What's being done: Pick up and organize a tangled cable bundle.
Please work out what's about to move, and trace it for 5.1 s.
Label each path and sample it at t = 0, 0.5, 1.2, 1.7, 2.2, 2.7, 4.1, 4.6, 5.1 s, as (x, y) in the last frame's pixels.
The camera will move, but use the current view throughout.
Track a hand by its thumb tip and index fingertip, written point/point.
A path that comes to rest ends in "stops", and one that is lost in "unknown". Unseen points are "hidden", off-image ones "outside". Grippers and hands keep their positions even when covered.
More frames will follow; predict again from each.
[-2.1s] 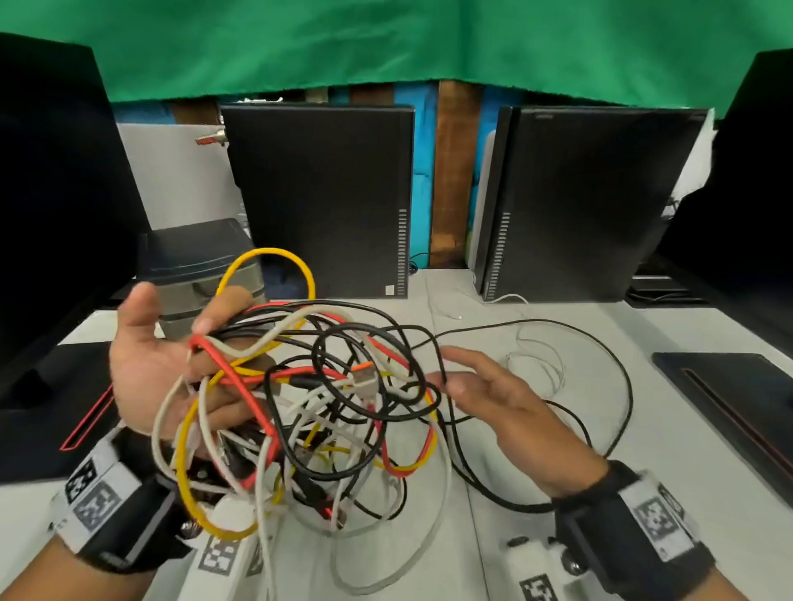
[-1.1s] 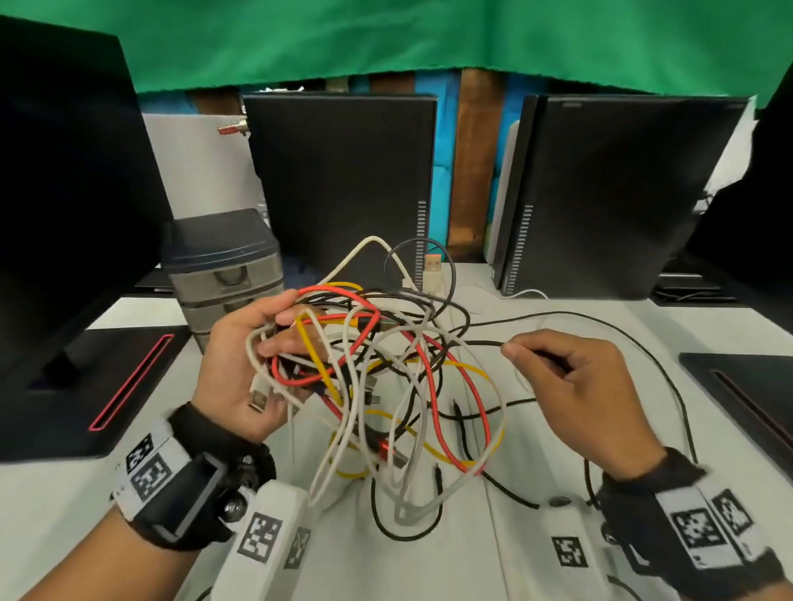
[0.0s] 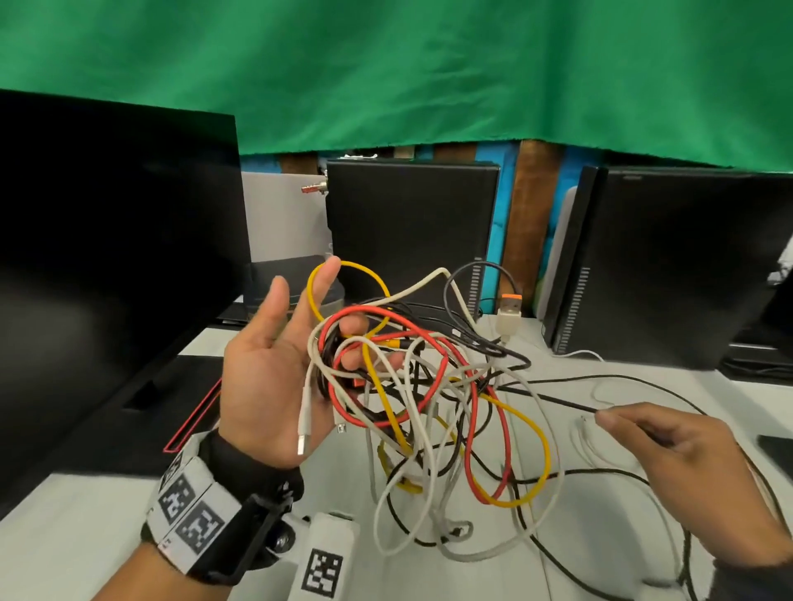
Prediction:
tangled multicolored cable bundle: (415, 397) (387, 406) (458, 451) (432, 436) (447, 455) (485, 476) (398, 416) (368, 402) (368, 406)
long black cable: (601, 421) (588, 425) (631, 449) (689, 508) (689, 508) (689, 508) (689, 508) (689, 508) (612, 447)
left hand: (283, 284)/(345, 260) (307, 302)/(328, 319) (411, 397)/(437, 315) (408, 377)/(412, 298) (431, 396)/(435, 326) (485, 412)/(475, 359) (361, 343)/(334, 357) unknown
right hand: (598, 415)/(596, 424) (536, 449)/(517, 451) (518, 473)/(509, 487) (731, 372)/(679, 357) (470, 496)/(443, 476) (492, 471)/(493, 457) (508, 526)/(492, 494) (498, 383)/(473, 372) (473, 380)/(464, 392)

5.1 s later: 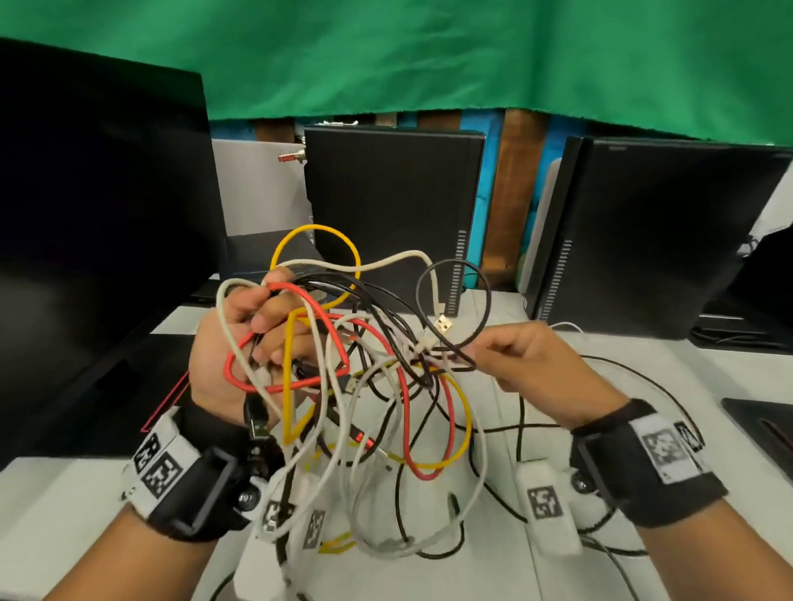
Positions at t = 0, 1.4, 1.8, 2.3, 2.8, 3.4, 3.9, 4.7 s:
tangled multicolored cable bundle: (353, 378) (348, 383) (404, 412) (445, 446) (429, 468) (400, 444) (390, 392) (445, 397)
long black cable: (595, 409) (590, 388) (607, 411) stops
left hand: (269, 281)/(279, 279) (300, 297)/(311, 320) (365, 336)/(354, 333) (403, 402)/(422, 375) (388, 429)/(394, 425) (343, 422)/(362, 422) (350, 341)/(370, 329) (412, 353)/(444, 306)
right hand: (458, 351)/(449, 362) (521, 420)/(527, 407) (504, 484)/(477, 415) (508, 443)/(491, 439) (495, 449)/(486, 415) (508, 436)/(503, 421) (497, 435)/(499, 444) (588, 402)/(597, 367)

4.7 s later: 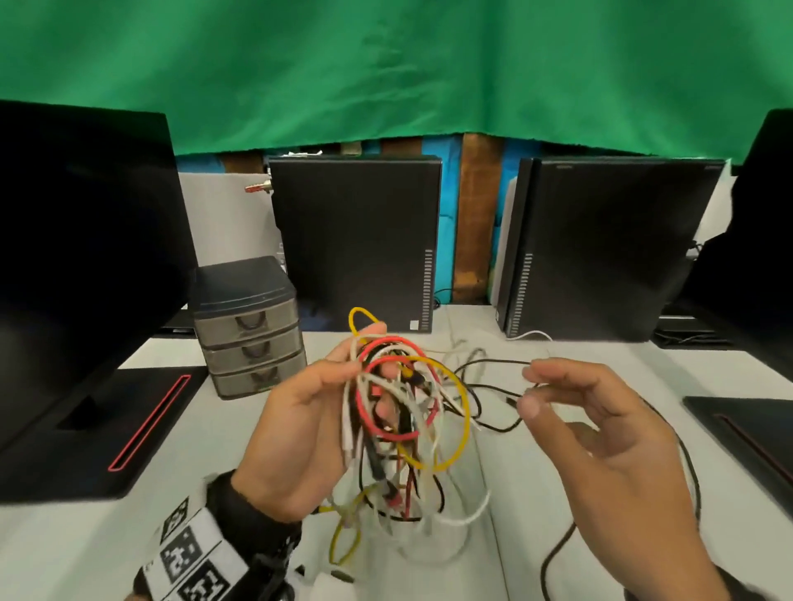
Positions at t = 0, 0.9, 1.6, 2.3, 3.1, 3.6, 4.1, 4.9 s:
tangled multicolored cable bundle: (399, 415) (440, 503) (441, 522) (450, 500) (417, 495) (396, 445) (369, 423) (401, 488)
left hand: (364, 374)/(397, 327) (428, 451)/(459, 424) (422, 490)/(456, 455) (440, 492)/(454, 450) (436, 441)/(438, 428) (354, 339)/(369, 377) (284, 318)/(297, 370) (334, 385)/(358, 407)
right hand: (526, 412)/(532, 377) (498, 423)/(467, 401) (460, 483)/(448, 460) (531, 424)/(537, 428) (466, 450)/(462, 462) (506, 421)/(504, 413) (559, 393)/(545, 398) (461, 455)/(442, 460)

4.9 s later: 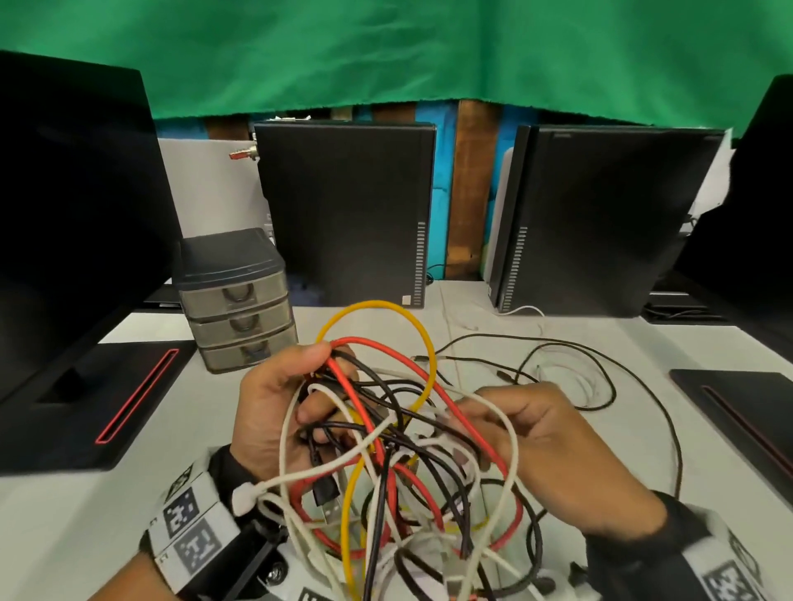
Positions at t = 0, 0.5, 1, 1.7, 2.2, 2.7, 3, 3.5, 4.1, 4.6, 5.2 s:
tangled multicolored cable bundle: (390, 452) (288, 351) (256, 343) (363, 408) (357, 381) (297, 342) (284, 341) (311, 363) (301, 348) (246, 332) (206, 319)
thin white cable: hidden (522, 433) (429, 473) (501, 504) (515, 391) (580, 300) (570, 300) (481, 443) (462, 364) (591, 268) hidden
white USB cable: hidden hidden hidden hidden hidden hidden hidden hidden hidden (278, 348) (231, 351)
grey cable: hidden (389, 509) (389, 439) (449, 468) (506, 495) (416, 469) (405, 461) (383, 513) (414, 488) (375, 434) (343, 441)
left hand: (320, 349)/(346, 372) (169, 248)/(182, 286) (147, 249)/(183, 311) (281, 294)/(310, 325) (273, 279)/(304, 305) (193, 244)/(199, 330) (177, 242)/(208, 286) (226, 253)/(255, 296) (193, 236)/(240, 275) (135, 225)/(170, 272) (71, 210)/(114, 258)
right hand: (451, 421)/(431, 426) (547, 338)/(522, 339) (444, 459)/(451, 451) (452, 434)/(430, 416) (525, 352)/(524, 377) (676, 302)/(661, 318) (708, 298)/(687, 315) (505, 368)/(499, 348) (461, 382)/(451, 400) (648, 298)/(631, 304) (632, 253)/(663, 243)

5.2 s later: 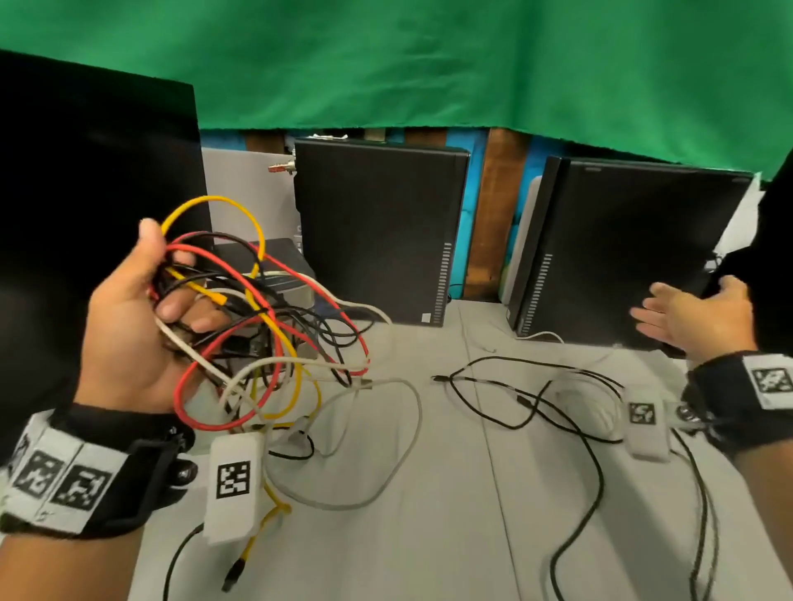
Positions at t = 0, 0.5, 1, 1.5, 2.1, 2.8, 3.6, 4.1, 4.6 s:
tangled multicolored cable bundle: (254, 328) (295, 350) (277, 352) (324, 357) (339, 372) (334, 369) (335, 379) (235, 355) (293, 353)
white USB cable: (291, 366) (388, 384) (631, 236) (561, 355) (579, 396) stops
grey cable: (378, 459) (398, 500) (397, 478) (415, 496) (409, 532) (417, 522) (556, 384) (600, 493) (453, 541)
off-white long cable: hidden hidden hidden hidden hidden hidden (316, 381) (222, 366) (295, 398)
left hand: (143, 218)/(177, 266) (194, 231)/(225, 281) (209, 236)/(228, 282) (242, 243)/(269, 292) (267, 261)/(291, 314) (242, 282)/(262, 326) (282, 280)/(296, 317) (149, 259)/(170, 297) (214, 256)/(238, 295)
right hand: (663, 289)/(694, 280) (388, 375)/(378, 367) (717, 227)/(708, 232) (578, 298)/(577, 291) (424, 485)/(426, 489) (383, 558)/(371, 542) (672, 336)/(633, 353) (749, 326)/(726, 339) (432, 469)/(432, 461)

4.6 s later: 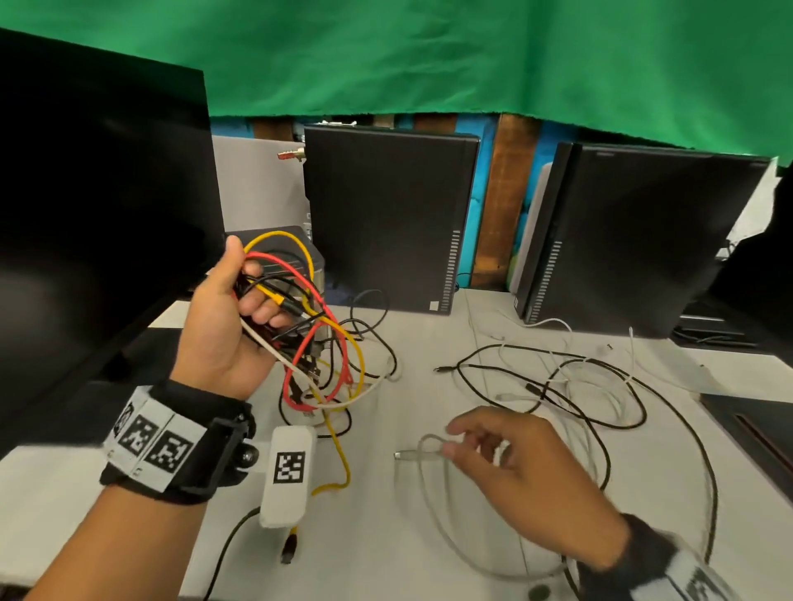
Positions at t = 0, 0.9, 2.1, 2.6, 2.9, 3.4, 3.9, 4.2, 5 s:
tangled multicolored cable bundle: (307, 335) (377, 380) (373, 372) (361, 372) (354, 372) (343, 372) (336, 379) (338, 376) (330, 380)
grey cable: (465, 514) (501, 501) stops
off-white long cable: (310, 378) (406, 492) (634, 255) (621, 302) (615, 327) (604, 366) (579, 393) (525, 392) (624, 388)
left hand: (230, 239)/(254, 276) (325, 280)/(304, 341) (326, 293)/(338, 303) unknown
right hand: (443, 448)/(443, 440) (491, 428)/(472, 418) (754, 304)/(728, 307) unknown

